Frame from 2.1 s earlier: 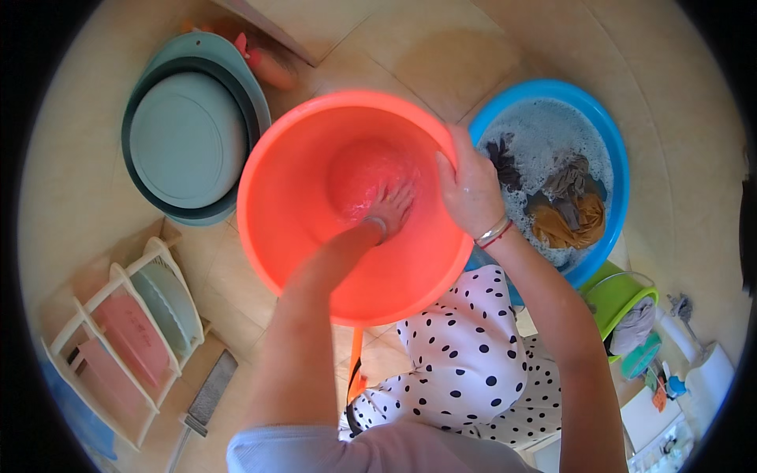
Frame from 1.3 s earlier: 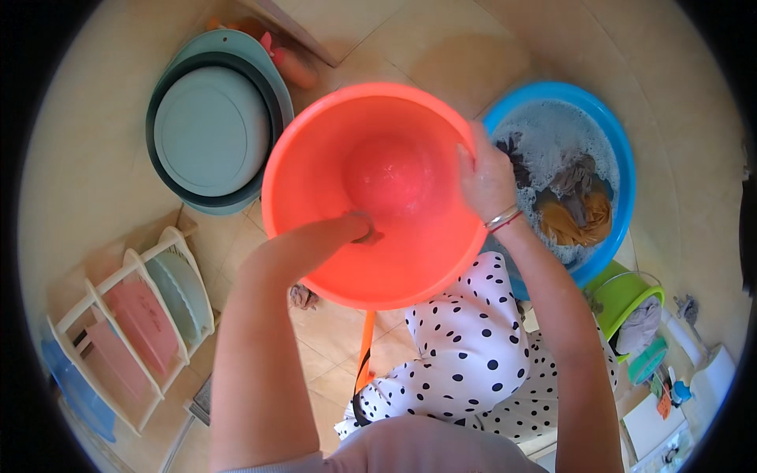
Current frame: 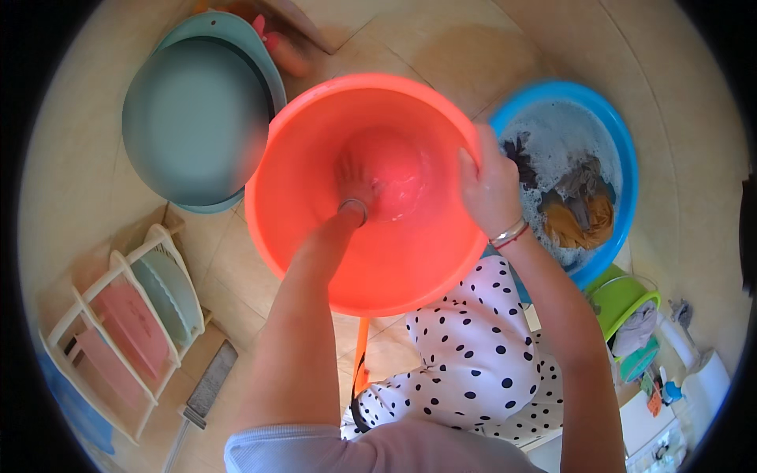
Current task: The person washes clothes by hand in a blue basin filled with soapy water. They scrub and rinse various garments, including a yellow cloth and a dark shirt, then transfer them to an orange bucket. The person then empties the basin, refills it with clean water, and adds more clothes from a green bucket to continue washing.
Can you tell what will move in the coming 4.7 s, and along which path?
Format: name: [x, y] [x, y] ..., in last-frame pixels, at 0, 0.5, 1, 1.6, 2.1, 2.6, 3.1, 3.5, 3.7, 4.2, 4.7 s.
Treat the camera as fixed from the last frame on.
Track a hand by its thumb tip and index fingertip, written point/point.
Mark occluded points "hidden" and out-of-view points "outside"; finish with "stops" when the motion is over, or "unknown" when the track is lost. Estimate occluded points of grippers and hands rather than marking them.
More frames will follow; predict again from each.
orange plastic bucket: [371, 192] [369, 191] [370, 182] [369, 187] [376, 189] [365, 192] [366, 188] [362, 190] [361, 190] [368, 185] [394, 160]
left hand: [378, 181]/[360, 157] [423, 186]/[421, 164] [359, 147]/[354, 125] [411, 184]/[408, 161] [389, 174]/[398, 147] [415, 210]/[418, 194] [374, 160]/[373, 133] [407, 232]/[415, 202] [336, 225]/[351, 192] [323, 206]/[341, 175] [312, 255]/[320, 250]
right hand: [466, 152]/[474, 134] [460, 153]/[469, 138] [466, 152]/[476, 138] [462, 148]/[473, 135] [463, 149]/[474, 136] [455, 147]/[466, 133] [459, 149]/[470, 138] [455, 146]/[464, 134] [455, 146]/[462, 134] [450, 149]/[462, 135] [487, 160]/[494, 151]

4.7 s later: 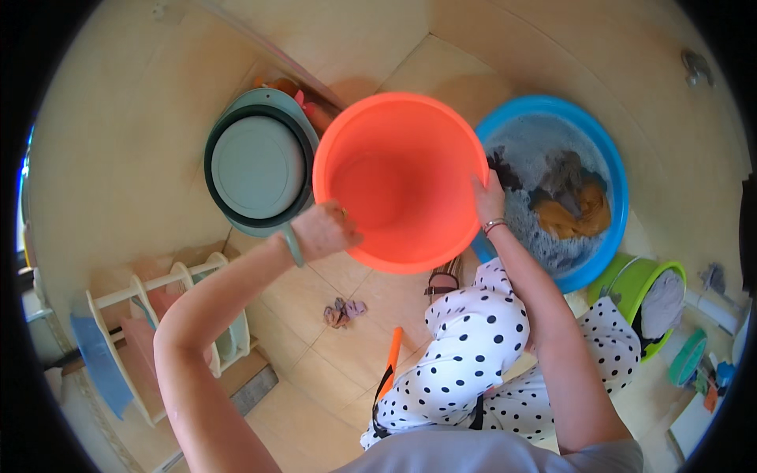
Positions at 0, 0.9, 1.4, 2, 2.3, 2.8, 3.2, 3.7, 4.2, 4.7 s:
orange plastic bucket: [399, 183] [431, 169] [420, 165] [393, 123] [378, 130] [425, 138] stops
mustard yellow cloth: [574, 218] [574, 218] [574, 218] [574, 218] [574, 218] [582, 221] [556, 225] [564, 210] [570, 215] [545, 205]
left hand: [339, 240]/[345, 236] [546, 196]/[560, 191] [486, 146]/[506, 141] [322, 162]/[331, 159] [313, 178]/[322, 170] [416, 199]/[433, 186] [553, 239]/[562, 217] [532, 187]/[543, 194] [538, 182]/[549, 183] [520, 202]/[518, 181]
right hand: [472, 175]/[479, 168] [475, 188]/[467, 182] [480, 174]/[472, 173] [462, 108]/[470, 105] [510, 178]/[511, 160] [530, 222]/[525, 214] [553, 222]/[568, 199] [575, 199]/[569, 193] [528, 208]/[537, 205] [542, 222]/[565, 201]

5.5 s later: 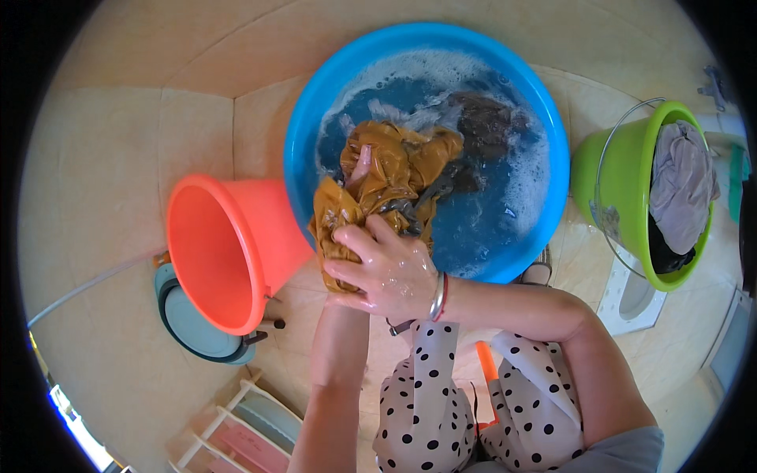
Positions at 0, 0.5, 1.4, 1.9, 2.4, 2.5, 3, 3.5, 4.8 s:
mustard yellow cloth: [381, 183] [390, 174] [373, 185] [382, 149] [389, 167] [394, 166] [429, 197] [434, 182] [443, 205]
left hand: [341, 159]/[387, 148] [359, 169]/[378, 157] [319, 159]/[363, 142] [327, 164]/[361, 137] [385, 180]/[359, 155] [392, 176]/[370, 157] [328, 167]/[382, 160] [376, 182]/[408, 161] [443, 207]/[425, 183]
right hand: [343, 296]/[341, 270] [406, 144]/[409, 145] [340, 278]/[336, 252] [322, 206]/[333, 194] [441, 163]/[443, 144] [438, 161]/[439, 151] [336, 286]/[365, 262] [443, 136]/[421, 125] [435, 162]/[408, 161]

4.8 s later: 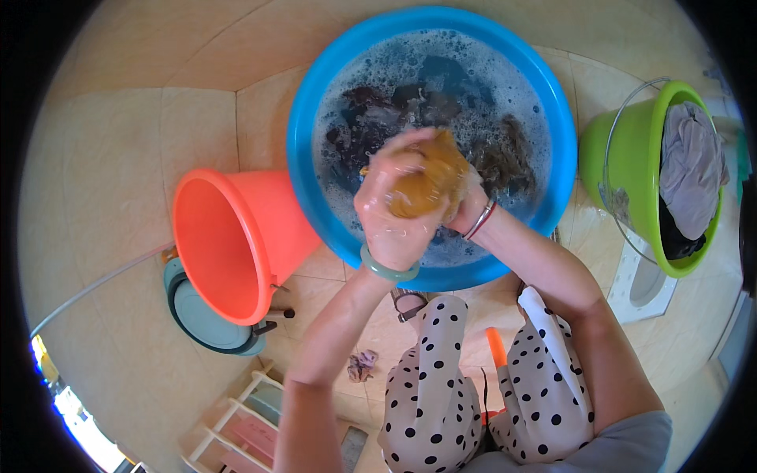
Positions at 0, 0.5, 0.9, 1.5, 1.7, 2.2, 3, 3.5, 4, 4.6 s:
mustard yellow cloth: [427, 177] [394, 208] [386, 217] [208, 242] [217, 232] hidden hidden hidden hidden hidden
gray-brown garment: [506, 157] [506, 157] [506, 157] [506, 157] [506, 157] [474, 138] [441, 110] [406, 162] [450, 149] [399, 137]
left hand: [444, 188]/[423, 164] [460, 262]/[468, 257] [453, 256]/[458, 250] [157, 257]/[173, 231] [170, 268]/[177, 253] [429, 158]/[433, 149] [389, 130]/[419, 122] [369, 158]/[377, 153] [345, 170]/[383, 161] [364, 155]/[395, 143]
right hand: [436, 144]/[409, 145] [380, 205]/[371, 210] [388, 216]/[375, 211] [227, 206]/[234, 188] [334, 183]/[319, 146] [471, 142]/[483, 117] [389, 155]/[398, 149] [465, 147]/[447, 126] [394, 187]/[375, 180] [361, 202]/[369, 197]

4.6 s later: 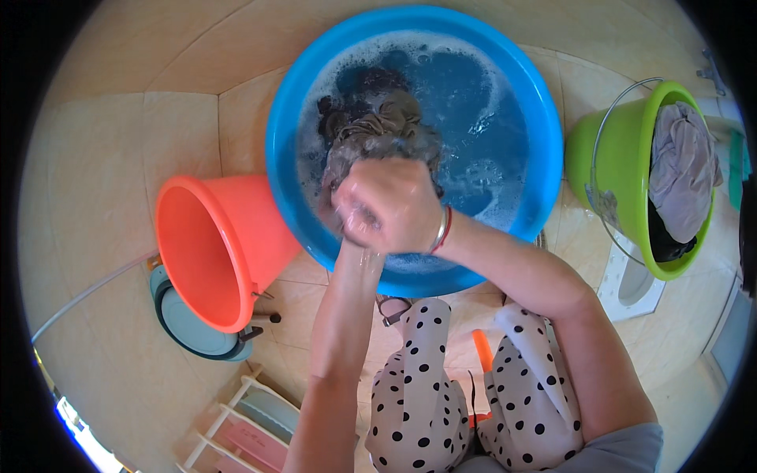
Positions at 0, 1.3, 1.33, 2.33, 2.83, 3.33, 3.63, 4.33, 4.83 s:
gray-brown garment: [382, 140] [378, 171] [375, 167] [396, 144] [380, 140] [403, 157] [415, 170] [407, 195] [362, 199]
left hand: [346, 157]/[379, 144] [337, 127]/[382, 116] [336, 127]/[382, 113] [337, 156]/[332, 146] [314, 157]/[379, 127] [339, 160]/[377, 131] [368, 157]/[380, 129] [429, 194]/[418, 188] [349, 168]/[341, 168]
right hand: [342, 208]/[351, 203] [357, 282]/[336, 267] [354, 283]/[327, 265] [450, 134]/[461, 109] [362, 235]/[374, 210] [446, 105]/[431, 80] [436, 118]/[423, 103] [419, 127]/[411, 144] [390, 140]/[375, 147]

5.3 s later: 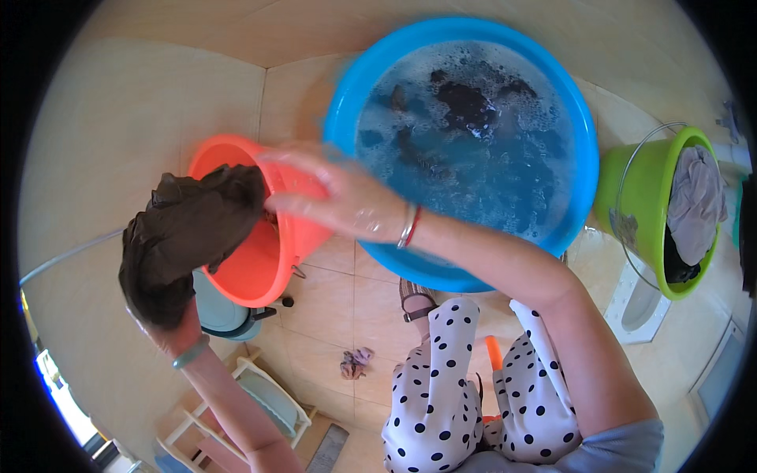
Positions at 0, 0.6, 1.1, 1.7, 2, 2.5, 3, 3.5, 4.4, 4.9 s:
dark purple-black garment: [468, 105] [473, 110] [451, 119] [439, 155] [416, 159] [440, 158] [429, 162] [399, 160] [418, 174] [403, 161]
left hand: [136, 284]/[140, 258] [393, 163]/[382, 154] [419, 151]/[423, 159] [415, 128]/[427, 126] [400, 150]/[414, 138] [400, 149]/[413, 146] [399, 142]/[413, 129] [404, 157]/[411, 154] [392, 138]/[416, 131] [382, 146]/[394, 148]
right hand: [279, 205]/[271, 158] [474, 144]/[479, 117] [445, 155]/[453, 143] [387, 218]/[389, 204] [399, 172]/[406, 159] [463, 152]/[459, 136] [389, 243]/[382, 227] [403, 170]/[412, 172] [393, 258]/[388, 245] [376, 194]/[395, 196]

